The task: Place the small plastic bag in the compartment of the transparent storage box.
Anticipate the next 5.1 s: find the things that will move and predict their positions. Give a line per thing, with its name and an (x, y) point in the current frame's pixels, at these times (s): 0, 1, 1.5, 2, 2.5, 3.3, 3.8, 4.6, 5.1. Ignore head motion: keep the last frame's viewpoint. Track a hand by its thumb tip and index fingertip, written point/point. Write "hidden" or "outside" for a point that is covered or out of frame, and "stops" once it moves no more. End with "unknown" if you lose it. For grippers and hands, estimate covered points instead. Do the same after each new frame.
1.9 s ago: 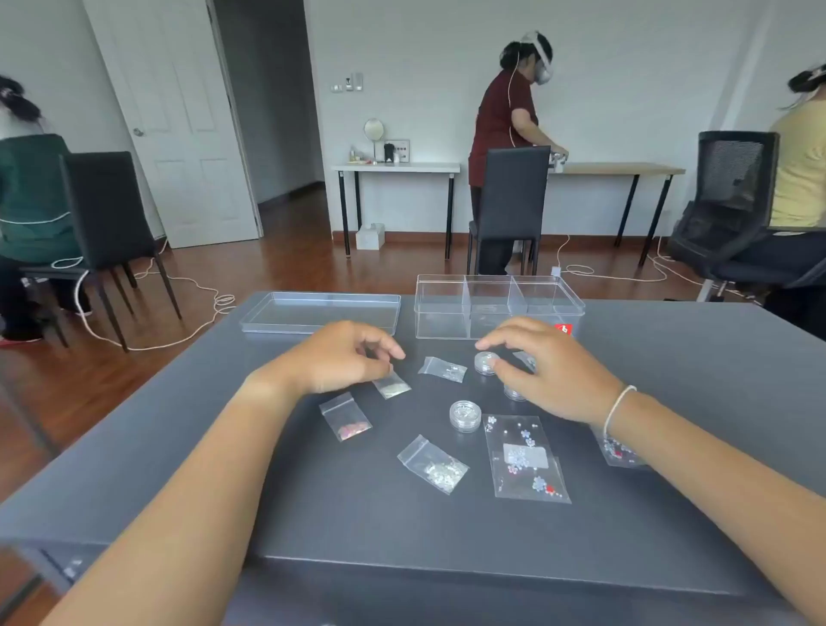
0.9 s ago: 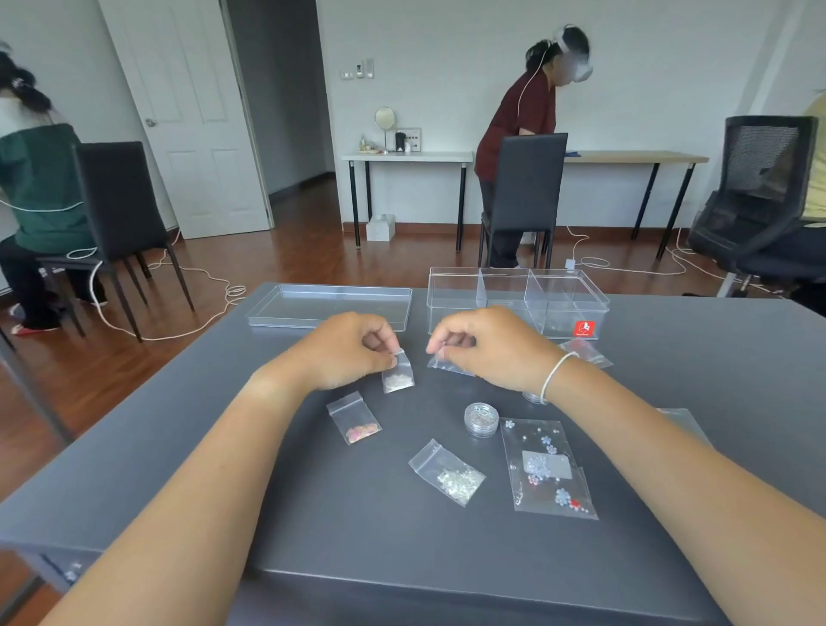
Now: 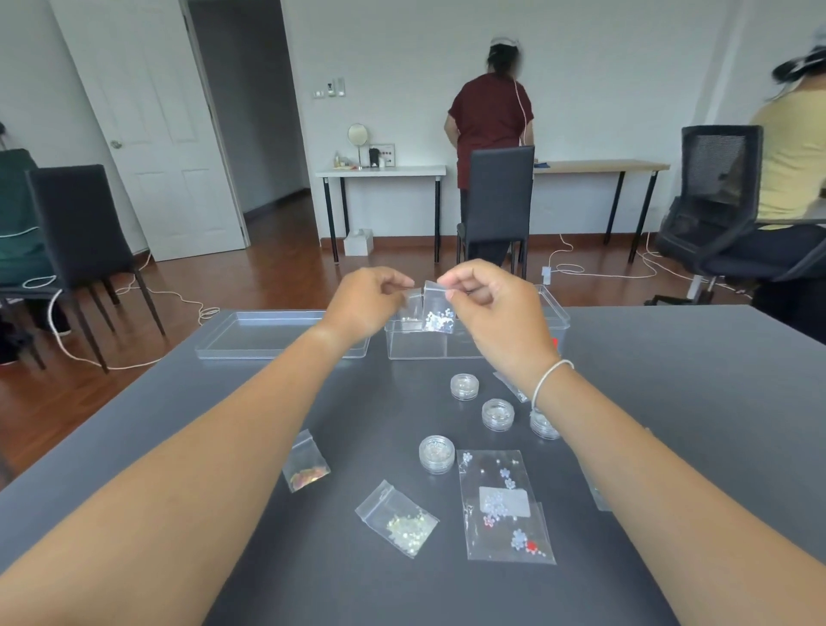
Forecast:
small zip bag of pale sequins: (410, 310) (407, 340) (407, 340) (407, 340) (407, 340) (407, 340) (407, 340) (407, 340) hidden
small zip bag of silver sequins: (438, 308) (423, 288) (419, 325) (420, 340) stops
small zip bag of pink sequins: (305, 463) (305, 463) (305, 463) (305, 457) (305, 443) (312, 398) (335, 359) (415, 302) (406, 337)
small zip bag of white sequins: (396, 519) (396, 519) (396, 519) (396, 519) (396, 519) (401, 389) (442, 344) (453, 324) (448, 319)
left hand: (400, 293)/(412, 289) (324, 436)/(335, 412) (327, 442)/(326, 428) (327, 448)/(327, 422) (320, 432)/(329, 420) (303, 372)/(330, 362) (318, 341)/(353, 325) (400, 282)/(420, 275) (400, 306)/(418, 308)
right hand: (453, 292)/(436, 288) (443, 272)/(422, 267) (437, 298)/(414, 309) (362, 430)/(349, 431) (364, 523)/(352, 500) (398, 364)/(407, 363) (442, 321)/(448, 325) (464, 313)/(458, 310) (451, 307)/(448, 304)

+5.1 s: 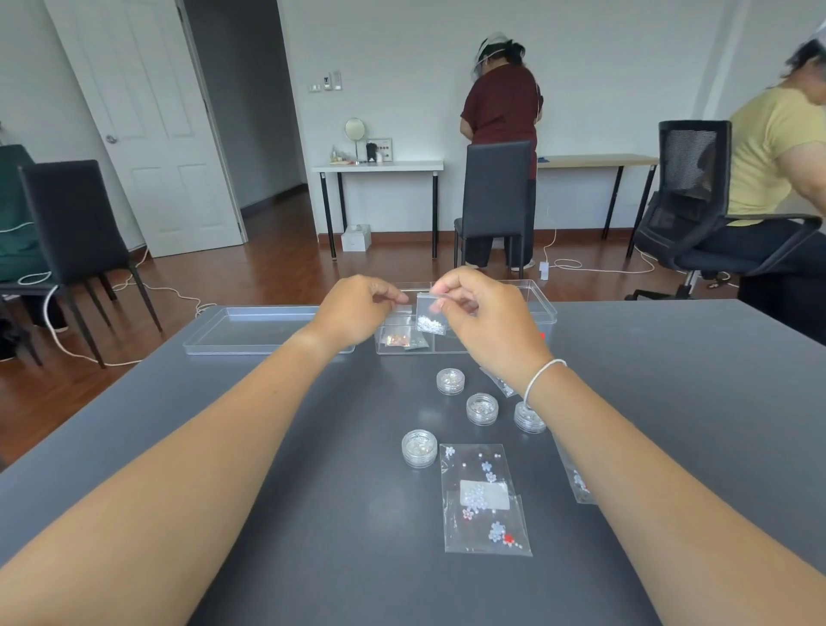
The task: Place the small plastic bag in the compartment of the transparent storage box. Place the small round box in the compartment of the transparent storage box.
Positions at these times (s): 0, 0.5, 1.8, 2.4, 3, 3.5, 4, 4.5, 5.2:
small zip bag of white sequins: (432, 314) (429, 315) (405, 334) stops
small round clear box: (419, 448) (419, 448) (418, 442) (413, 424) (416, 409) (416, 373) (441, 287) (442, 299) (443, 313)
small round clear box: (450, 381) (450, 381) (450, 381) (450, 380) (455, 366) (482, 322) (496, 299) stops
left hand: (388, 301)/(406, 303) (382, 332)/(401, 327) (425, 461)/(437, 430) (421, 437)/(433, 414) (424, 422)/(433, 402) (422, 381)/(429, 371) (452, 289)/(451, 288) (456, 310)/(453, 309) (457, 299)/(460, 296)
right hand: (436, 302)/(432, 299) (433, 297)/(424, 298) (423, 290)/(411, 296) (440, 396)/(437, 371) (451, 372)/(450, 362) (476, 326)/(486, 321) (494, 303)/(501, 299) stops

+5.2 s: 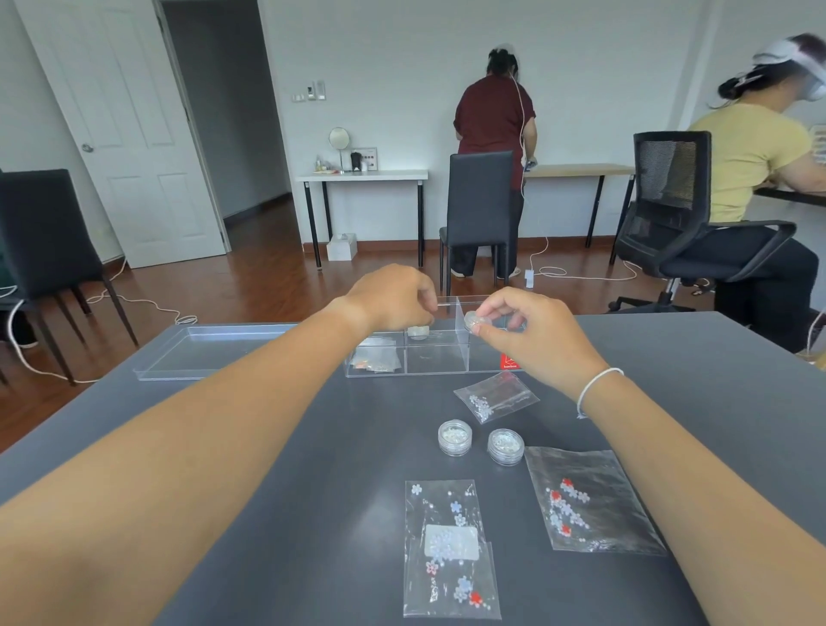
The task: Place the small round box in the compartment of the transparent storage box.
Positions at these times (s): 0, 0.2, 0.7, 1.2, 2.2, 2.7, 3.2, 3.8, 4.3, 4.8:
small round clear box: (475, 320) (473, 320) (438, 318) (438, 330) (445, 330) stops
small round clear box: (454, 438) (454, 438) (453, 437) (446, 432) (408, 368) (405, 341) (424, 315) (421, 342) (418, 358) (418, 358)
small round clear box: (505, 447) (505, 447) (505, 447) (505, 447) (505, 450) (493, 434) (493, 382) (492, 379) (487, 372) (457, 316)
left hand: (430, 316)/(433, 313) (432, 326)/(440, 321) (465, 446)/(476, 417) (451, 447)/(465, 428) (413, 380)/(420, 366) (412, 347)/(417, 334) (433, 321)/(431, 316) (431, 350)/(429, 339) (432, 328)/(438, 316) (455, 505)/(468, 469)
right hand: (470, 322)/(474, 321) (467, 322)/(471, 321) (430, 316)/(441, 317) (433, 327)/(443, 323) (473, 458)/(483, 429) (478, 451)/(474, 426) (479, 395)/(482, 370) (477, 394)/(484, 365) (477, 387)/(486, 363) (448, 324)/(457, 312)

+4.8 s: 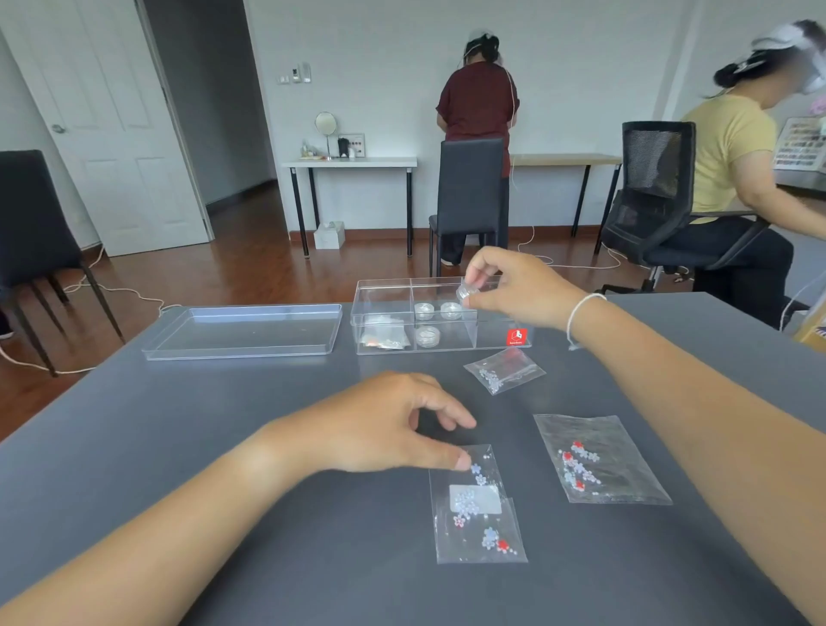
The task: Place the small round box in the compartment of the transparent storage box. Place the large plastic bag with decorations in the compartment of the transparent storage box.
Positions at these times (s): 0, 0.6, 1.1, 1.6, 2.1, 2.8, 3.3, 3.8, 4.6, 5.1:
small round clear box: (467, 293) (447, 318) (449, 328) stops
large flower decoration bag with white label: (475, 501) (468, 500) (459, 489) (450, 465) (441, 429) (449, 349) (474, 260) (486, 260) (495, 307) (499, 327)
clear bag of pale flower decorations: (505, 370) (505, 370) (505, 370) (505, 370) (504, 379) (535, 379) (562, 370) (579, 330) (573, 310) (578, 280)
left hand: (479, 465)/(488, 432) (475, 474)/(483, 446) (470, 465)/(478, 435) (461, 444)/(467, 416) (440, 406)/(449, 384) (438, 317)/(458, 307) (462, 232)/(474, 219) (475, 232)/(485, 223) (488, 278)/(495, 270) (489, 269)/(502, 259)
right hand: (459, 301)/(468, 288) (444, 325)/(444, 315) (443, 318)/(443, 313) (491, 361)/(483, 353) (494, 389)/(478, 359) (496, 387)/(509, 363) (525, 379)/(530, 358) (540, 327)/(552, 316) (578, 306)/(557, 292) (577, 279)/(581, 269)

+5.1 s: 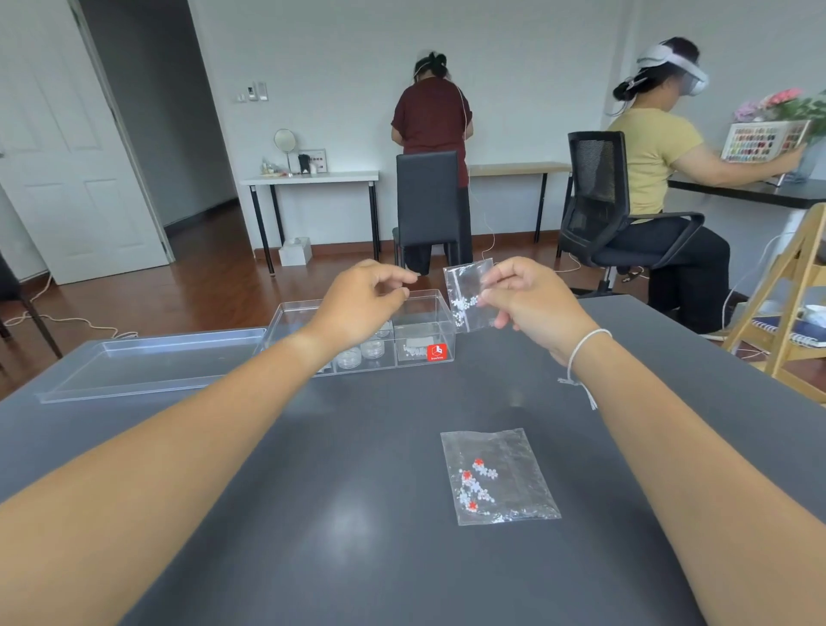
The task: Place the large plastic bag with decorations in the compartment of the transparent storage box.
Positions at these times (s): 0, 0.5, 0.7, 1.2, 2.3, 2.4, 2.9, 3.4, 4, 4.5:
clear bag of pale flower decorations: (471, 296) (445, 286) (432, 287) (417, 305) hidden hidden (415, 347) (415, 347) hidden hidden
large bag of red and white flowers: (498, 476) (498, 476) (498, 476) (478, 462) (424, 324) (419, 304) (414, 288) (418, 322) stops
left hand: (403, 286)/(417, 276) (456, 403)/(465, 385) (479, 456)/(476, 409) (467, 452)/(466, 433) (398, 302)/(404, 293) (395, 282)/(400, 273) (402, 259)/(409, 257) (407, 298)/(412, 296) (380, 295)/(388, 290) (245, 327)/(261, 319)
right hand: (484, 292)/(484, 283) (465, 283)/(460, 277) (454, 285)/(446, 277) (428, 296)/(425, 286) (457, 355)/(464, 332) (456, 354)/(464, 334) (453, 355)/(461, 334) (455, 354)/(463, 335) (457, 356)/(466, 338) (423, 388)/(430, 398)

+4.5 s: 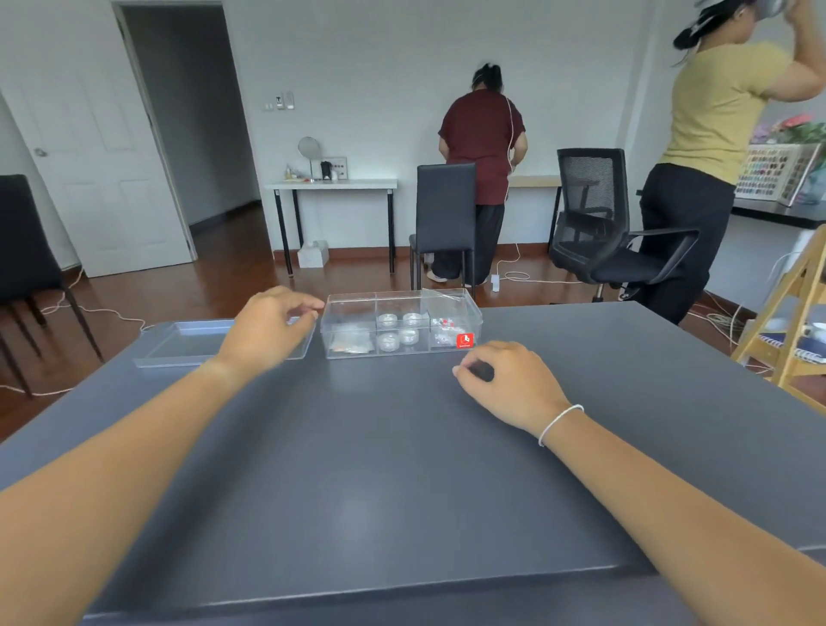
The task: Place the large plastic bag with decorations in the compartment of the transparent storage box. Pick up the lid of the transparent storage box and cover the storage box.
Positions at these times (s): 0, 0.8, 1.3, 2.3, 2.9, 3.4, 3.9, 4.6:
transparent storage box lid: (219, 342) (219, 342) (218, 352) (192, 309) (200, 280) (343, 242) (389, 258) (399, 292)
left hand: (310, 311)/(322, 306) (152, 371)/(164, 353) (151, 367)/(163, 371) (116, 330)/(111, 296) (101, 297)/(102, 277) (253, 266)/(235, 255) (330, 297)/(303, 260) (343, 315)/(320, 289)
right hand: (457, 367)/(462, 377) (271, 380)/(271, 355) (285, 367)/(272, 365) (299, 306)/(280, 308) (317, 287)/(306, 246) (430, 269)/(439, 237) (462, 274)/(469, 262) (465, 295)/(473, 287)

